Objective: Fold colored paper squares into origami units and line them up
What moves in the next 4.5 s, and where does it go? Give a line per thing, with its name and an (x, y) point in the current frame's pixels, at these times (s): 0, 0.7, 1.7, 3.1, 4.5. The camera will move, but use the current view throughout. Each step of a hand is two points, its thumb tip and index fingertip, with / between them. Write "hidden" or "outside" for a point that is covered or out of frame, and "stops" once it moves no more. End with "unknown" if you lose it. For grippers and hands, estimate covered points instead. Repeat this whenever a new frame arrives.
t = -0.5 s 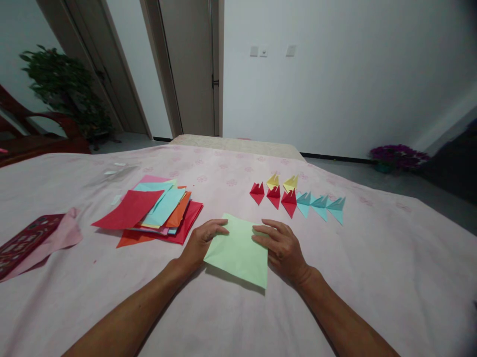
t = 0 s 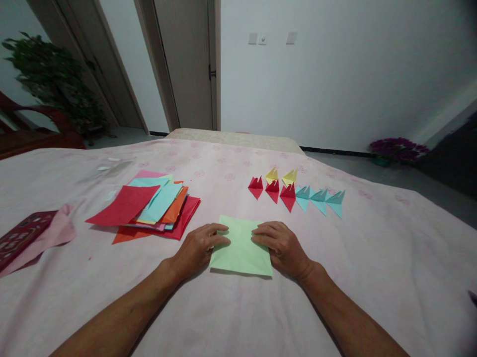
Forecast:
light green paper square: (241, 247) (239, 232) (244, 234) (244, 230) (244, 243)
left hand: (217, 244)/(231, 243) (223, 237)/(223, 237) (226, 226)/(222, 230) (225, 224)/(222, 224) (218, 234)/(225, 235)
right hand: (268, 244)/(252, 241) (258, 240)/(254, 241) (263, 225)/(258, 215) (258, 231)/(255, 224) (265, 234)/(256, 235)

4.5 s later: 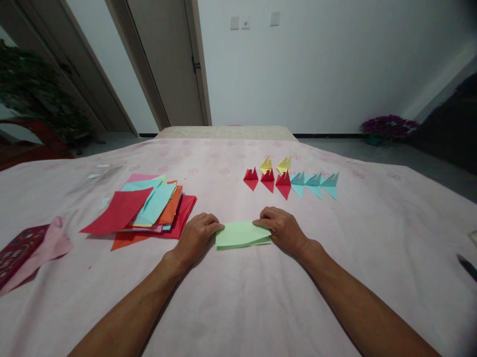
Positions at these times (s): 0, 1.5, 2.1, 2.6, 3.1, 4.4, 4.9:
light green paper square: (243, 235) (240, 235) (241, 234) (245, 215) (243, 222) (238, 217) (238, 217)
left hand: (217, 229)/(224, 229) (232, 260)/(237, 230) (224, 237)/(225, 217) (222, 231)/(235, 221) (222, 239)/(234, 235) (217, 222)/(217, 216) (221, 226)/(231, 212)
right hand: (263, 224)/(255, 225) (251, 250)/(244, 223) (260, 229)/(251, 224) (262, 219)/(258, 221) (273, 227)/(251, 211) (258, 214)/(261, 208) (249, 226)/(245, 208)

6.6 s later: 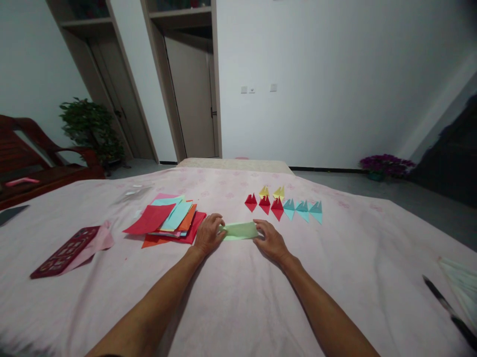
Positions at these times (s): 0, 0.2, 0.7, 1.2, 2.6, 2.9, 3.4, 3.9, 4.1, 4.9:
left hand: (224, 231)/(224, 226) (222, 230)/(223, 230) (223, 228)/(226, 229) (222, 237)/(228, 232) (224, 231)/(223, 232) (223, 230)/(223, 232) (229, 239)/(235, 235) (236, 256)/(238, 236) (239, 260)/(240, 240) (238, 262)/(238, 239)
right hand: (259, 238)/(255, 230) (260, 240)/(253, 235) (266, 238)/(254, 232) (260, 246)/(247, 235) (253, 234)/(263, 243) (254, 235)/(262, 242) (257, 237)/(261, 241) (248, 236)/(241, 228) (246, 241)/(239, 231) (246, 257)/(246, 236)

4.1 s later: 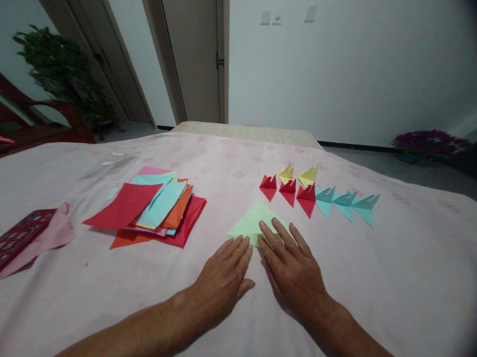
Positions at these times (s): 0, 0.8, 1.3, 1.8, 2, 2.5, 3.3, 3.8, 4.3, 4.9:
light green paper square: (258, 222) (260, 226) (260, 228) (270, 245) (271, 244) (272, 245) (272, 248) (272, 250) (268, 251) (272, 252)
left hand: (253, 280)/(254, 248) (250, 281)/(250, 245) (252, 281)/(248, 247) (250, 277)/(251, 243) (250, 275)/(254, 244) (254, 285)/(258, 248) (250, 279)/(259, 247) (253, 278)/(259, 247) (247, 269)/(252, 241) (251, 271)/(255, 241)
right hand: (266, 257)/(255, 240) (262, 274)/(263, 241) (280, 237)/(280, 221) (285, 233)/(284, 221) (277, 222)/(278, 211) (270, 227)/(266, 218) (270, 228)/(269, 235) (279, 236)/(264, 232) (277, 243)/(261, 237) (270, 231)/(260, 230)

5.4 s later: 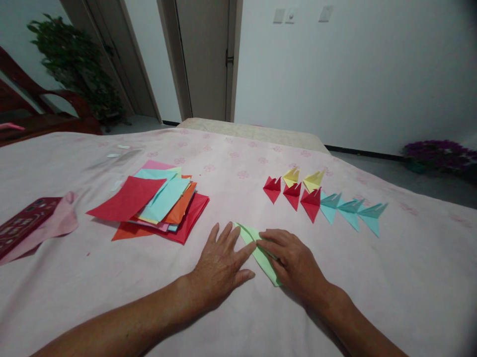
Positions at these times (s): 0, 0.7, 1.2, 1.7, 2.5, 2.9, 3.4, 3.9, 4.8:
left hand: (252, 273)/(256, 242) (235, 247)/(240, 234) (237, 247)/(243, 232) (235, 243)/(242, 228) (236, 241)/(244, 224) (234, 238)/(241, 223) (232, 234)/(237, 221) (231, 234)/(237, 217) (253, 270)/(258, 240)
right hand: (270, 254)/(256, 244) (274, 258)/(257, 248) (273, 257)/(257, 248) (273, 257)/(257, 248) (273, 257)/(257, 247) (274, 257)/(258, 247) (275, 258)/(258, 247) (274, 259)/(257, 248) (278, 270)/(263, 258)

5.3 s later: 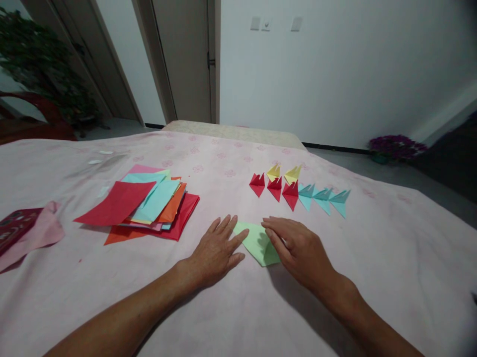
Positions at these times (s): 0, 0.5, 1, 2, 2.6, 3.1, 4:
light green paper square: (259, 244) (245, 236) (250, 238) (256, 242) (258, 240) (258, 240) (254, 233)
left hand: (242, 255)/(248, 231) (244, 252)/(247, 226) (241, 251)/(242, 225) (237, 241)/(242, 217) (239, 241)/(244, 223) (237, 239)/(240, 219) (220, 230)/(231, 228)
right hand: (270, 232)/(261, 225) (243, 249)/(246, 224) (255, 253)/(258, 227) (271, 231)/(257, 223) (273, 231)/(264, 227) (280, 235)/(264, 223) (261, 247)/(257, 238)

